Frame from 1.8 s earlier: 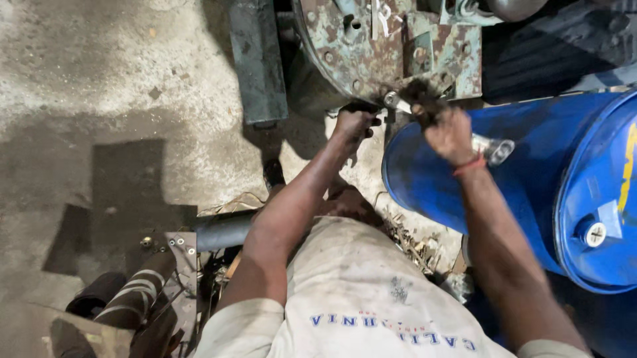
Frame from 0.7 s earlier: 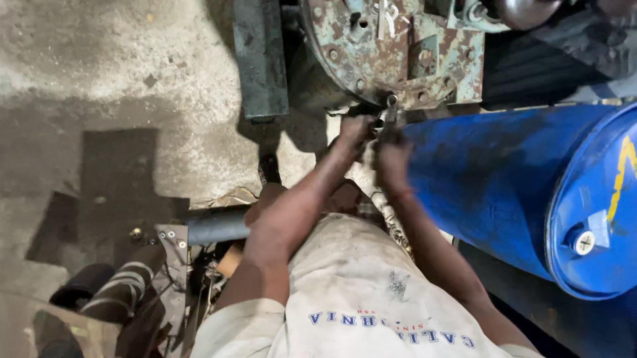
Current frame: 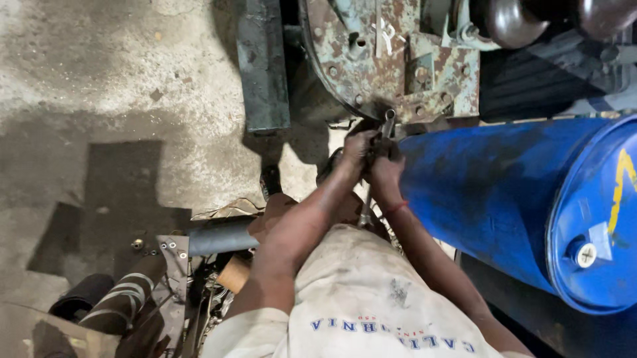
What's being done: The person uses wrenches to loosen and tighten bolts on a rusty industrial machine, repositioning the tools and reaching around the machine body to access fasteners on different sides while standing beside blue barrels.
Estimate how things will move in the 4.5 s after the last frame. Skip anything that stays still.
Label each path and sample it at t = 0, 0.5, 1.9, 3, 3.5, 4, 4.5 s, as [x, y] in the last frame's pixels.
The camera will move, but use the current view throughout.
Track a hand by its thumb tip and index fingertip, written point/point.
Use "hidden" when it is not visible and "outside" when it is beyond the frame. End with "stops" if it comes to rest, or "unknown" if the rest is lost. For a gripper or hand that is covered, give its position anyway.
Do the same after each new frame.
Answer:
long steel ring wrench: [376, 167] [426, 151] [435, 149] [455, 123] [413, 164] [382, 168] [448, 124]
right hand: [395, 152]/[393, 150] [398, 134]/[398, 129] [407, 132]/[410, 127] [430, 125]/[424, 121] [403, 150]/[402, 148] [399, 145]/[398, 148] [420, 118]/[421, 117]

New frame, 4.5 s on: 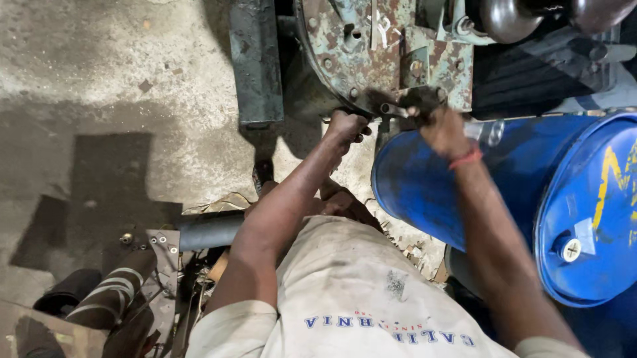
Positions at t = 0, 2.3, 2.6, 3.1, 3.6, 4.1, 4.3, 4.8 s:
long steel ring wrench: [440, 119] [375, 163] [445, 112] [417, 154] [384, 153] [371, 151] [414, 154] [381, 156]
left hand: [369, 116]/[372, 116] [374, 123]/[377, 124] [372, 114]/[372, 120] [378, 107]/[373, 114] [369, 106]/[374, 103] [370, 103]/[371, 111] stops
right hand: [412, 112]/[414, 112] [385, 137]/[380, 138] [413, 116]/[411, 113] [390, 129]/[390, 124] [376, 140]/[375, 135] [374, 137]/[367, 142] [388, 127]/[393, 136] [387, 144]/[386, 139]

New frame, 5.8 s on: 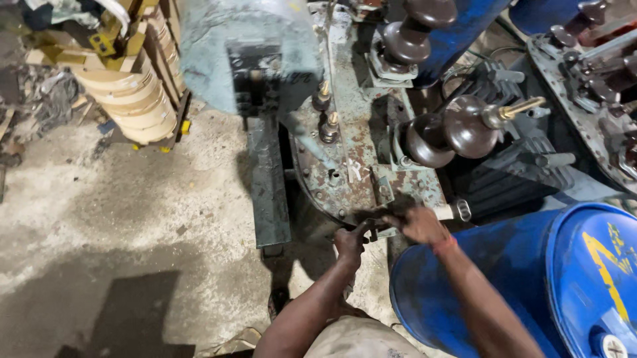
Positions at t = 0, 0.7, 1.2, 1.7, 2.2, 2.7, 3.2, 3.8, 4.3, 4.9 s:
long steel ring wrench: [418, 215] [416, 243] [418, 205] [425, 217] [405, 248] [384, 258] [411, 247] [414, 243] [410, 207] [409, 208]
right hand: [387, 224]/[391, 220] [385, 234]/[385, 228] [400, 209]/[403, 203] [409, 222]/[403, 205] [391, 244]/[385, 234] [380, 259]/[379, 240] [386, 233]/[386, 226] [386, 230]/[385, 224] [401, 212]/[402, 211] [391, 214]/[401, 213]

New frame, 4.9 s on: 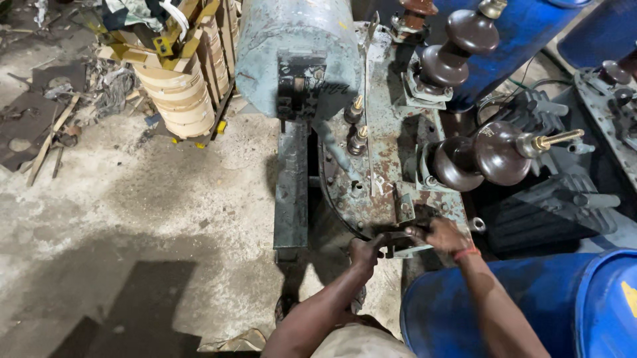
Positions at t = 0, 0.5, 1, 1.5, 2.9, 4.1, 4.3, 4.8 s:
long steel ring wrench: [432, 231] [437, 234] [431, 267] [418, 232] [430, 248] [398, 284] [424, 246] [415, 282]
left hand: [387, 235]/[384, 245] [385, 235]/[382, 245] [388, 233]/[382, 242] [377, 236]/[373, 253] [385, 228]/[377, 240] [381, 229]/[375, 232] [382, 230]/[375, 244] [378, 236]/[382, 228]
right hand: [412, 235]/[422, 235] [424, 243]/[423, 234] [429, 280]/[450, 290] [440, 238]/[453, 233] [439, 263]/[458, 263] [403, 307]/[420, 308] [436, 264]/[455, 264] [423, 289]/[438, 293]

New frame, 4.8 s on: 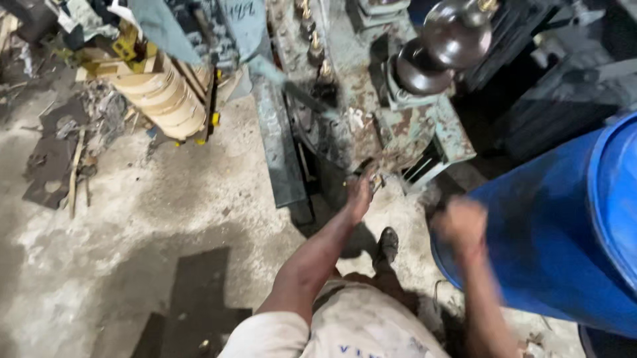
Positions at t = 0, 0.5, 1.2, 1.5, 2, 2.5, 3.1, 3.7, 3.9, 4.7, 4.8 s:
long steel ring wrench: [423, 204] [421, 165] [424, 177] [419, 165] [413, 200] [414, 202] [429, 128] [443, 138] [437, 166] [425, 177] [435, 154]
small steel spanner: [362, 182] hidden hidden hidden hidden [353, 220] [399, 192] [405, 189] [411, 189] [405, 188] [403, 185]
left hand: [372, 168]/[376, 161] [369, 166]/[367, 181] [371, 166]/[372, 181] [369, 167]/[370, 185] [371, 152]/[378, 160] [364, 214]/[368, 214] [388, 176]/[387, 174] [390, 170]/[394, 171] [391, 162]/[394, 168] [386, 159]/[388, 162] [387, 156]/[386, 159]
right hand: [432, 209]/[448, 208] [429, 171]/[456, 163] [439, 193]/[463, 190] [427, 169]/[448, 161] [410, 206]/[439, 217] [410, 193]/[409, 204] [418, 143]/[415, 139] [427, 149]/[420, 144] [419, 171]/[430, 167] [420, 169]/[415, 164] [417, 154]/[410, 152]

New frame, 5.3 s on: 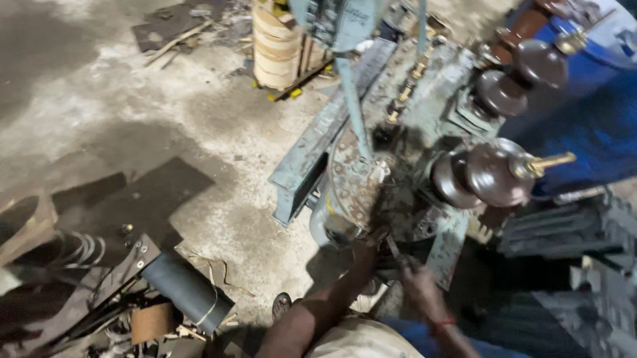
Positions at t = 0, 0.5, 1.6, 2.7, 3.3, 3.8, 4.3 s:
long steel ring wrench: [404, 268] [397, 265] [398, 253] [397, 257] [392, 264] [409, 258] [430, 245]
left hand: [385, 232]/[383, 230] [385, 225]/[383, 229] [393, 227]/[391, 218] [388, 224]/[383, 224] [385, 225]/[383, 228] stops
right hand: [404, 267]/[397, 255] [399, 263]/[399, 262] [395, 254]/[396, 253] [399, 260]/[400, 256] [396, 271]/[396, 269] [407, 253]/[411, 246] [419, 239]/[423, 231]

